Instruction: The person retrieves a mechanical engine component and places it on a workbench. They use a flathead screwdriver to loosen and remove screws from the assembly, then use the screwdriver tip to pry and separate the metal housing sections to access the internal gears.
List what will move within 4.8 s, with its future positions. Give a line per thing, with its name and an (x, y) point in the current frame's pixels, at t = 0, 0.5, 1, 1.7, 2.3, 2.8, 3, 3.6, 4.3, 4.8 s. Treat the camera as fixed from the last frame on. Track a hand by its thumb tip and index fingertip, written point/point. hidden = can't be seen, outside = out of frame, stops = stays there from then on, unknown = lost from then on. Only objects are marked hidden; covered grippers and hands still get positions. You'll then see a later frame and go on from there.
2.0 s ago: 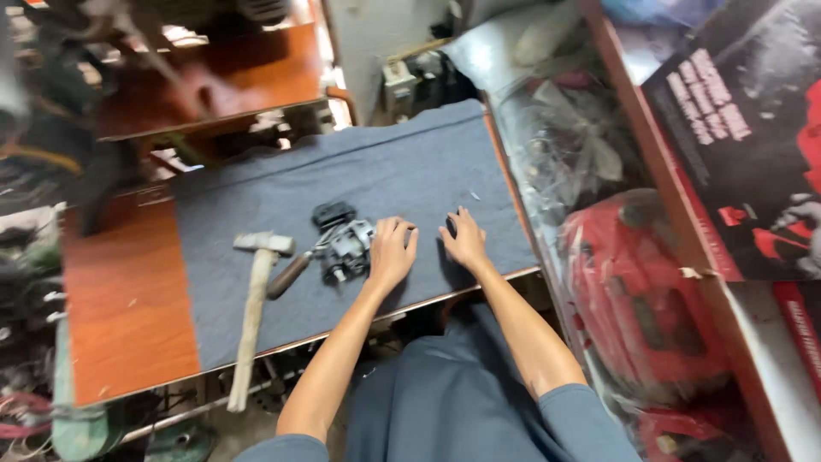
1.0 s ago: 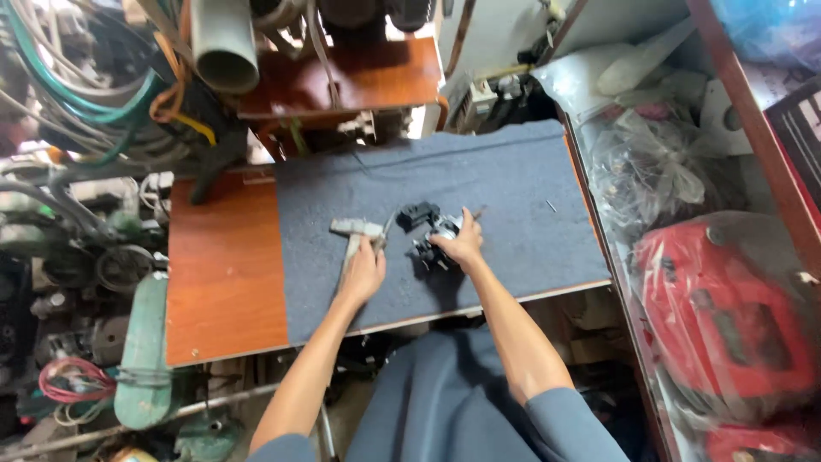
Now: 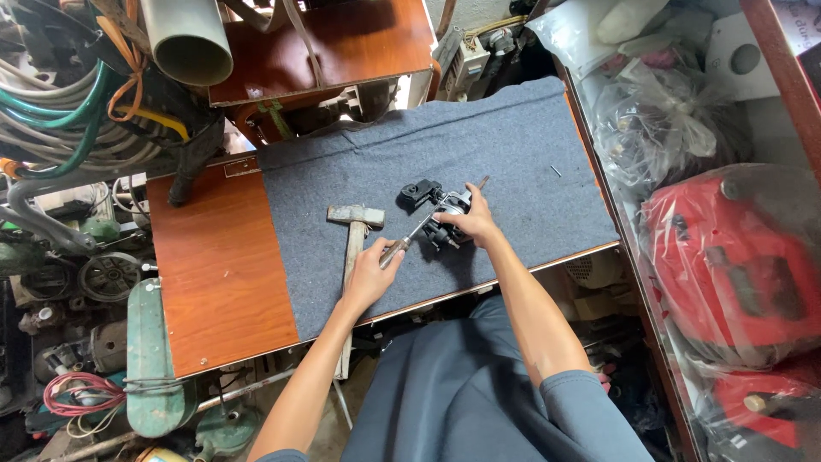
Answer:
wooden-handled flathead screwdriver: (404, 243) (405, 240) (408, 240) (419, 246) (412, 242) (409, 235) (411, 244) (421, 251) (422, 258) (427, 256)
left hand: (401, 252)/(396, 246) (403, 250)/(398, 246) (406, 252)/(401, 246) (416, 263)/(408, 247) (404, 246)/(404, 255) (402, 250)/(391, 238) (403, 250)/(394, 255) (415, 261)/(408, 276) (412, 261)/(405, 277) (431, 276)/(412, 277)
right hand: (437, 218)/(468, 183) (435, 218)/(471, 184) (433, 217)/(476, 185) (467, 197)/(476, 207) (461, 195)/(473, 202) (457, 198)/(465, 206) stops

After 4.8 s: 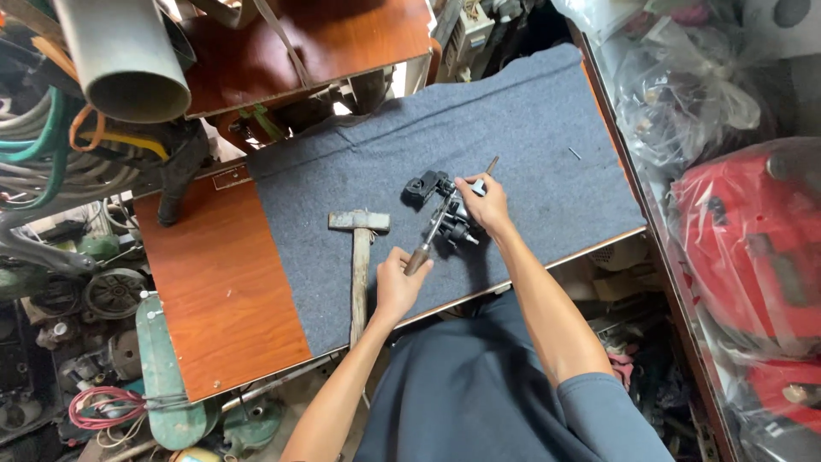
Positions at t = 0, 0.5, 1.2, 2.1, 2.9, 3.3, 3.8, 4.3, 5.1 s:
black and silver engine gear assembly: (446, 208) (445, 215) (443, 213) (444, 211) (444, 211) (443, 214) (443, 212) (454, 195) (446, 191)
wooden-handled flathead screwdriver: (425, 246) (424, 250) (421, 248) (429, 251) (420, 250) (430, 254) (421, 256) (404, 236) (400, 233)
left hand: (431, 266)/(412, 268) (420, 242)/(427, 269) (428, 256)/(411, 261) (436, 272)/(421, 263) (416, 258)/(416, 270) (437, 272)/(423, 277) (413, 259)/(421, 270) (406, 248)/(392, 246) (400, 255)/(384, 243)
right hand: (457, 183)/(466, 186) (454, 185)/(463, 188) (453, 187)/(463, 191) (450, 185)/(461, 186) (449, 184)/(458, 185) (450, 184)/(457, 186) (450, 186)/(456, 189) (462, 166)/(470, 167) (455, 163)/(464, 164)

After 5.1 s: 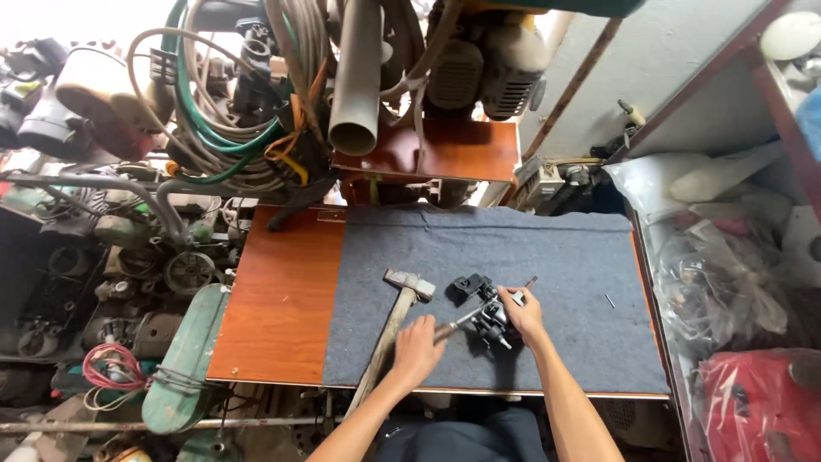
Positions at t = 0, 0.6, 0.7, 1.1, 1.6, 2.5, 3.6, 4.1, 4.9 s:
black and silver engine gear assembly: (488, 309) (489, 306) (490, 308) (484, 290) (482, 287) (359, 291) (469, 287) (508, 274) (477, 312)
wooden-handled flathead screwdriver: (453, 326) (458, 329) (460, 332) (456, 316) (435, 327) (310, 374) (390, 320) (455, 300) (456, 327)
left hand: (449, 345)/(436, 331) (452, 328)/(449, 351) (456, 331)/(455, 355) (454, 330)/(441, 326) (430, 349)/(416, 335) (307, 392)/(305, 406) (389, 342)/(361, 334) (460, 319)/(434, 316) (456, 340)/(444, 331)
right hand: (500, 286)/(505, 291) (500, 284)/(502, 285) (499, 282)/(500, 283) (498, 275)/(521, 268) (501, 273)/(500, 270) (371, 271)/(374, 256) (491, 264)/(496, 254) (526, 254)/(530, 250) (493, 294)/(498, 302)

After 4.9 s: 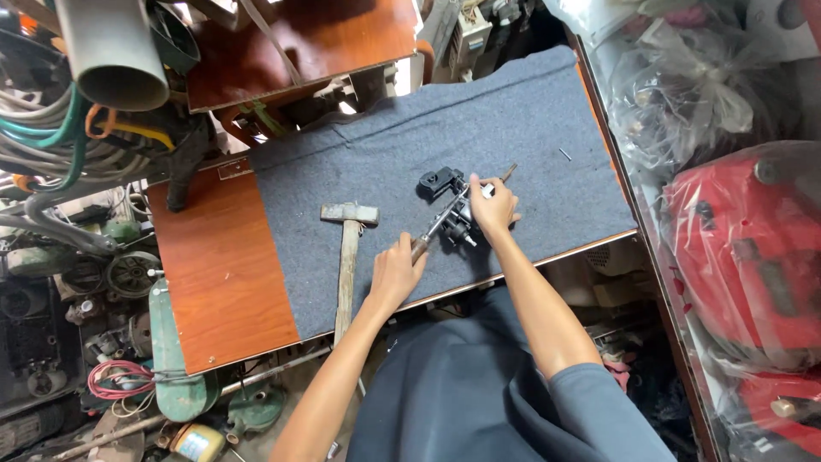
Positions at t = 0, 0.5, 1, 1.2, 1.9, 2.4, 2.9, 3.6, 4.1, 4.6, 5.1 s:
black and silver engine gear assembly: (454, 205) (453, 205) (457, 211) (459, 211) (458, 215) (461, 217) (460, 218) (455, 224) (458, 221) (456, 219) (455, 212)
wooden-handled flathead screwdriver: (425, 240) (422, 242) (426, 243) (422, 236) (427, 249) (428, 251) (426, 247) (428, 259) (425, 249) (437, 258) (429, 245)
left hand: (426, 255)/(411, 247) (420, 240)/(426, 257) (424, 261)/(408, 239) (417, 254)/(407, 244) (431, 265)/(415, 262) (418, 251)/(424, 267) (427, 263)/(417, 257) (417, 261)/(426, 283) (423, 266)/(410, 257) (423, 256)/(435, 281) (428, 263)/(414, 259)

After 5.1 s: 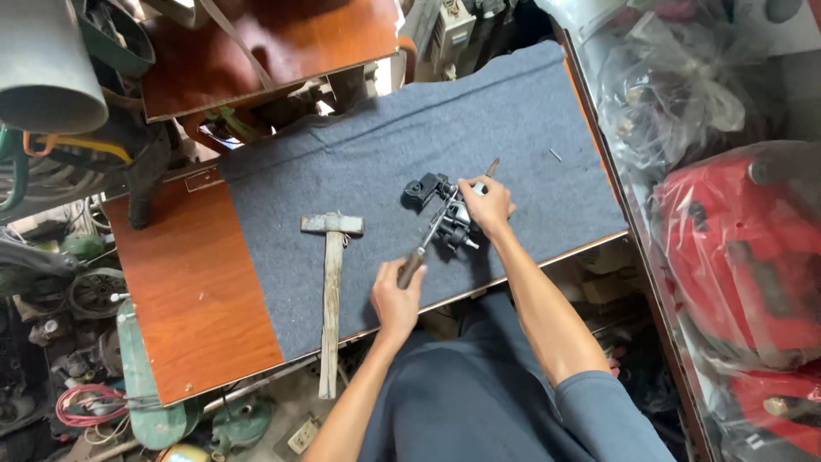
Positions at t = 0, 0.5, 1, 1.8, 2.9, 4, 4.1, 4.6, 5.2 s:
black and silver engine gear assembly: (446, 212) (448, 217) (449, 215) (448, 209) (449, 199) (454, 197) stops
wooden-handled flathead screwdriver: (421, 250) (427, 261) (421, 253) (421, 249) (419, 242) (418, 227) stops
left hand: (420, 269)/(406, 265) (418, 267)/(430, 285) (417, 268)/(410, 270) (415, 264)/(407, 262) (408, 248)/(405, 258) (414, 248)/(402, 242) (412, 244)/(400, 249) (417, 250)/(398, 242) (419, 252)/(401, 250)
right hand: (459, 184)/(465, 188) (457, 187)/(464, 192) (456, 184)/(463, 188) (454, 179)/(461, 181) (459, 172)/(466, 175) (475, 170)/(480, 170) stops

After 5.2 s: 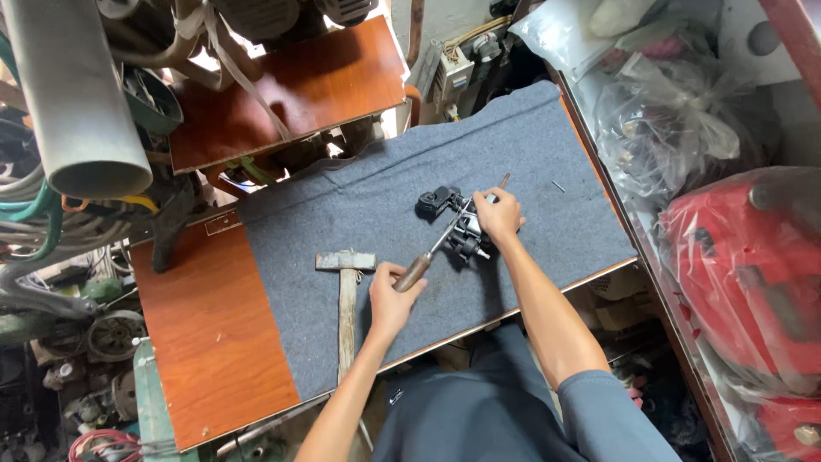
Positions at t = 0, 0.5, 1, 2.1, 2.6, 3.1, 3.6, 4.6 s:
wooden-handled flathead screwdriver: (426, 258) (428, 261) (417, 263) (403, 243) (415, 251) (422, 263) (422, 272) (426, 270)
left hand: (426, 282)/(408, 279) (421, 277)/(420, 288) (417, 288)/(398, 268) (396, 265)/(384, 248) (413, 262)/(408, 279) (403, 269)/(415, 293) (421, 286)/(411, 294) (429, 291)/(409, 291)
right hand: (475, 197)/(480, 200) (472, 195)/(478, 197) (480, 189)/(488, 191) (475, 178)/(484, 181) (471, 182)/(479, 184) (467, 195)/(474, 198) (465, 197)/(471, 200) (462, 201)/(469, 201)

